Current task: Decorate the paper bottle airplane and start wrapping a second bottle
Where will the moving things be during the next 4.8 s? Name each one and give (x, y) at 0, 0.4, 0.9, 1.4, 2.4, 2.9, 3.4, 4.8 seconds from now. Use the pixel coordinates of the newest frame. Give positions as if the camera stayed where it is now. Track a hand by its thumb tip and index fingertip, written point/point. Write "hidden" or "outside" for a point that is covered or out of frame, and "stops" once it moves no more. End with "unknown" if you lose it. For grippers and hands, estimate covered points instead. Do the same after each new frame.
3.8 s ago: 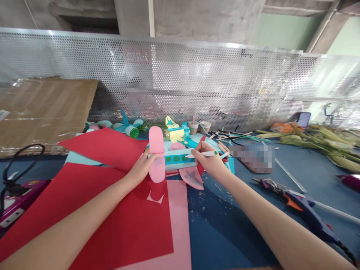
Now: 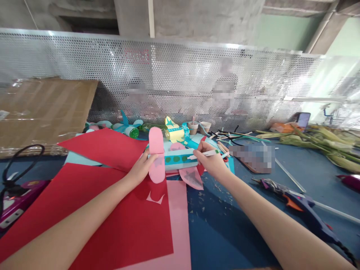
left hand: (158, 153)/(160, 150) (158, 153)/(160, 150) (158, 153)/(160, 150) (158, 154)/(160, 148) (150, 145)/(149, 138) (166, 165)/(170, 149) (164, 164)/(168, 152) (164, 164)/(168, 153)
right hand: (193, 152)/(199, 156) (192, 153)/(198, 157) (192, 152)/(199, 156) (194, 149)/(201, 154) (196, 141)/(199, 148) (195, 146)/(201, 152) stops

